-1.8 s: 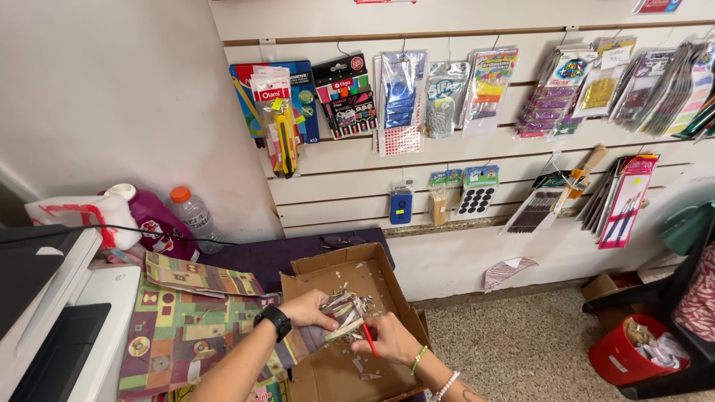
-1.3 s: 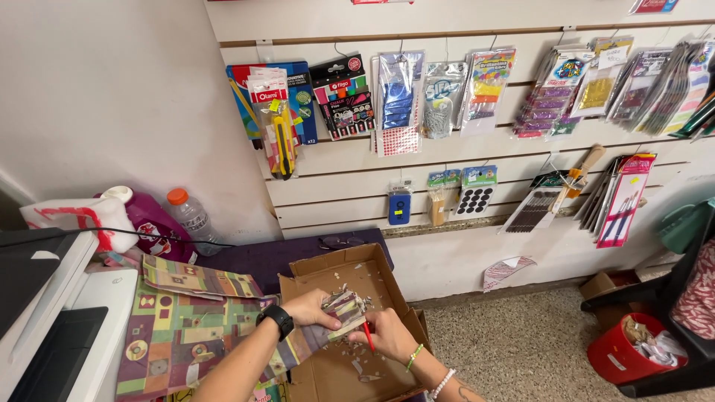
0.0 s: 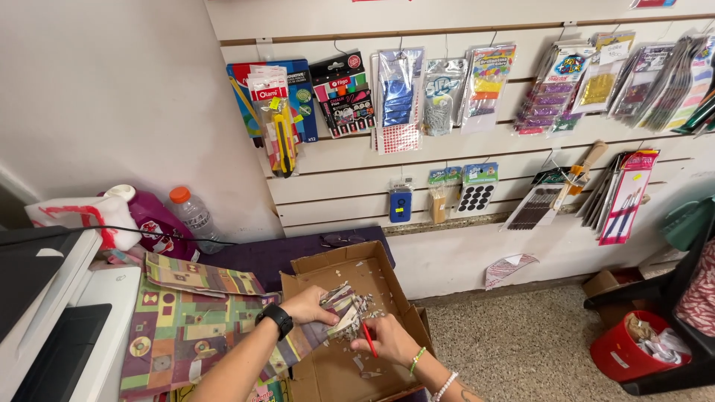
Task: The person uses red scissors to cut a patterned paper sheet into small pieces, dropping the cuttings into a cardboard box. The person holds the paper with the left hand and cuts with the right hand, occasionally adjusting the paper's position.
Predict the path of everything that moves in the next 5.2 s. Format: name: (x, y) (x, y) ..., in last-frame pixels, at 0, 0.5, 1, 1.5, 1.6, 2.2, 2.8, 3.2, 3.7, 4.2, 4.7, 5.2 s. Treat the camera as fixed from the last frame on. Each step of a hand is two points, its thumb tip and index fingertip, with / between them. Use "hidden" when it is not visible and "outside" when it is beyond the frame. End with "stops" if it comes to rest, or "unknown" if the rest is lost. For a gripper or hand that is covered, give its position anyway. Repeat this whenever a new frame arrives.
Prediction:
folded patterned paper strip: (316, 327) (320, 333) (322, 335) (322, 339) (322, 339) (321, 340) (320, 337) (320, 342) (321, 346) stops
left hand: (339, 322)/(335, 316) (345, 332)/(341, 324) (345, 334)/(341, 326) (340, 339)/(335, 330) (339, 340)/(335, 330) (339, 340)/(334, 329) (337, 335)/(333, 327) (342, 344)/(336, 334) (345, 345)/(337, 335) (343, 348)/(333, 335) stops
right hand: (347, 346)/(373, 345) (345, 342)/(374, 338) (350, 342)/(375, 341) (350, 353)/(377, 337) (350, 352)/(378, 339) (345, 354)/(368, 339) (353, 354)/(380, 345) (349, 363)/(373, 344) (347, 358)/(375, 347) (351, 355)/(371, 350) (348, 367)/(372, 344) (348, 362)/(378, 351)

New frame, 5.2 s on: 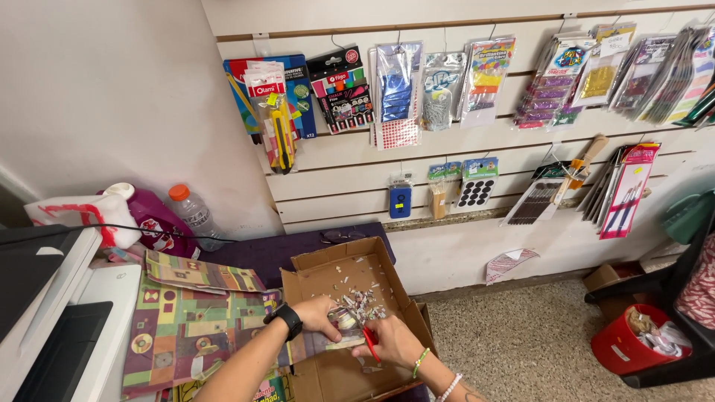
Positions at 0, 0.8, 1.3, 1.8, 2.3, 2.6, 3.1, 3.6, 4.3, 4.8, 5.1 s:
red scissors: (368, 336) (375, 349) (369, 338) (370, 335) (368, 336) (371, 330) (376, 326) (371, 338) (373, 335) (376, 333) (374, 348)
folded patterned paper strip: (322, 342) (311, 333) (314, 337) (313, 335) (315, 338) (316, 338) (317, 337) (320, 341) (322, 342) (320, 338) (319, 326)
left hand: (340, 341)/(334, 329) (339, 322)/(339, 313) (345, 329)/(343, 319) (344, 325)/(343, 317) (344, 329)/(337, 322) (345, 330)/(336, 323) (344, 332)/(335, 323) (351, 335)/(345, 327) (349, 338)/(341, 328) (349, 332)/(338, 323) (346, 305)/(340, 299)
right hand: (349, 356)/(378, 345) (356, 362)/(374, 355) (350, 352)/(369, 339) (350, 348)/(380, 341) (347, 353)/(377, 332) (354, 347)/(381, 336) (359, 339)/(384, 337) (351, 354)/(374, 337) (355, 353)/(383, 342) (360, 351)/(386, 343) (355, 364)/(381, 352)

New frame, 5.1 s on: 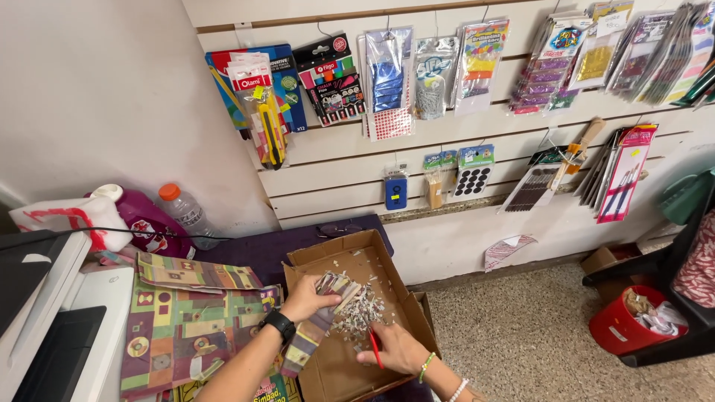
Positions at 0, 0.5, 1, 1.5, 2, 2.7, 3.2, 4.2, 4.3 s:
red scissors: (373, 342) (367, 324) (370, 323) (370, 327) (374, 327) (371, 330) (370, 327) (368, 338) (368, 336)
folded patterned paper strip: (317, 322) (319, 327) (314, 326) (314, 335) (318, 337) (315, 335) (317, 336) stops
left hand: (343, 300)/(338, 294) (351, 306)/(345, 297) (345, 302)/(339, 295) (349, 321)/(342, 313) (351, 326)/(345, 319) (351, 320)/(348, 311) (352, 323)/(347, 316) (347, 339)/(338, 326) (347, 340)/(340, 328)
right hand: (354, 358)/(380, 345) (348, 335)/(374, 333) (351, 331)/(373, 334) (354, 343)/(383, 333) (355, 343)/(382, 338) (353, 345)/(381, 336) (353, 345)/(384, 334) (353, 360)/(377, 339) (352, 358)/(376, 339)

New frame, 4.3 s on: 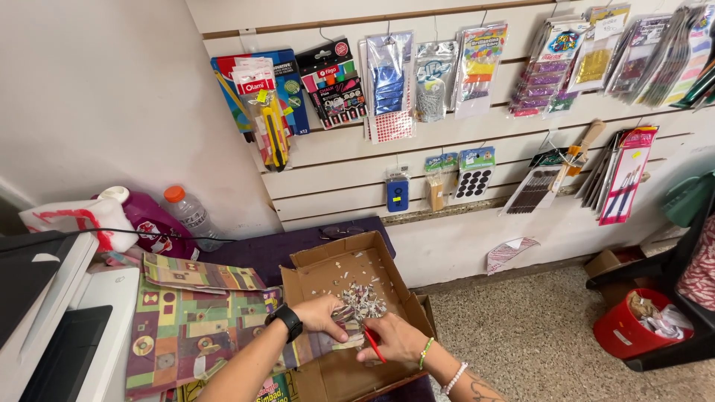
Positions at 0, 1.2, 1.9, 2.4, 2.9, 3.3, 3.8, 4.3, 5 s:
left hand: (349, 342)/(342, 330) (345, 344)/(339, 331) (344, 347)/(334, 329) (350, 332)/(342, 324) (352, 327)/(350, 320) (353, 332)/(345, 323) (350, 340)/(339, 328) (350, 340)/(345, 329) (353, 313)/(343, 308)

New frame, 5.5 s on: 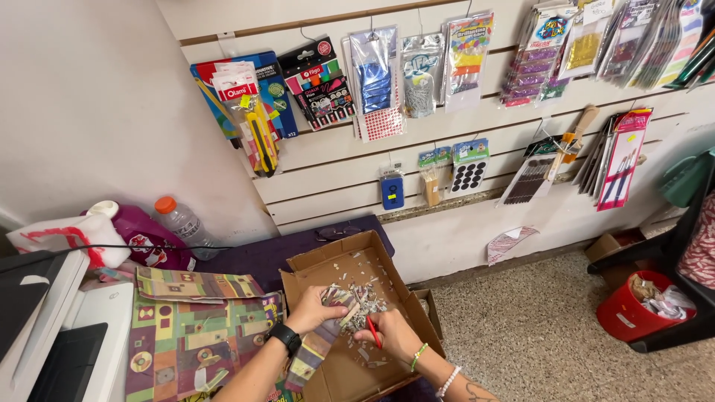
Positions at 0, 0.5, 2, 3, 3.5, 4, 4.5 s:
red scissors: (371, 327) (366, 334) (371, 334) (370, 337) (379, 341) (373, 337) (373, 338)
left hand: (351, 310)/(341, 307) (351, 309)/(345, 302) (356, 333)/(346, 323) (356, 347)/(345, 334) (357, 328)/(352, 321) (360, 324)/(355, 317) (363, 327)/(357, 320)
right hand: (352, 338)/(372, 341) (348, 348)/(370, 340) (355, 354)/(382, 334) (357, 361)/(379, 340) (364, 361)/(384, 342) (354, 357)/(382, 339) (354, 357)/(383, 339)

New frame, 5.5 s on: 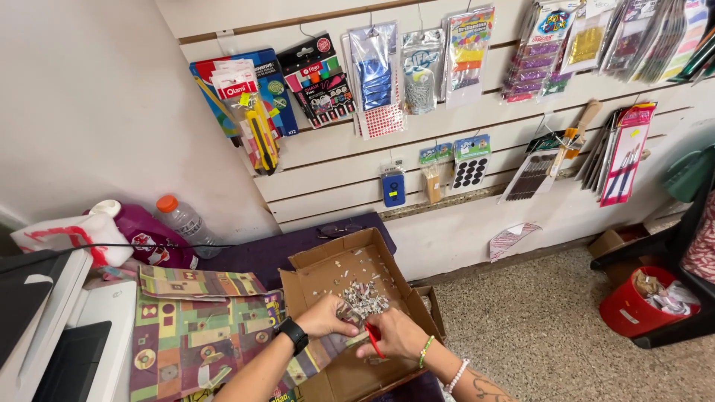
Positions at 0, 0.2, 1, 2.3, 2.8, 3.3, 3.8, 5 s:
left hand: (361, 334)/(354, 327) (362, 339)/(351, 329) (357, 331)/(355, 325) (346, 319)/(344, 302) (350, 324)/(351, 309) (349, 320)/(346, 311) (350, 325)/(353, 295) (350, 335)/(353, 324)
right hand: (354, 358)/(382, 338) (354, 360)/(383, 339) (356, 342)/(380, 335) (365, 360)/(375, 342) (362, 355)/(369, 336) (363, 348)/(388, 344) (357, 355)/(382, 342) (358, 352)/(386, 339)

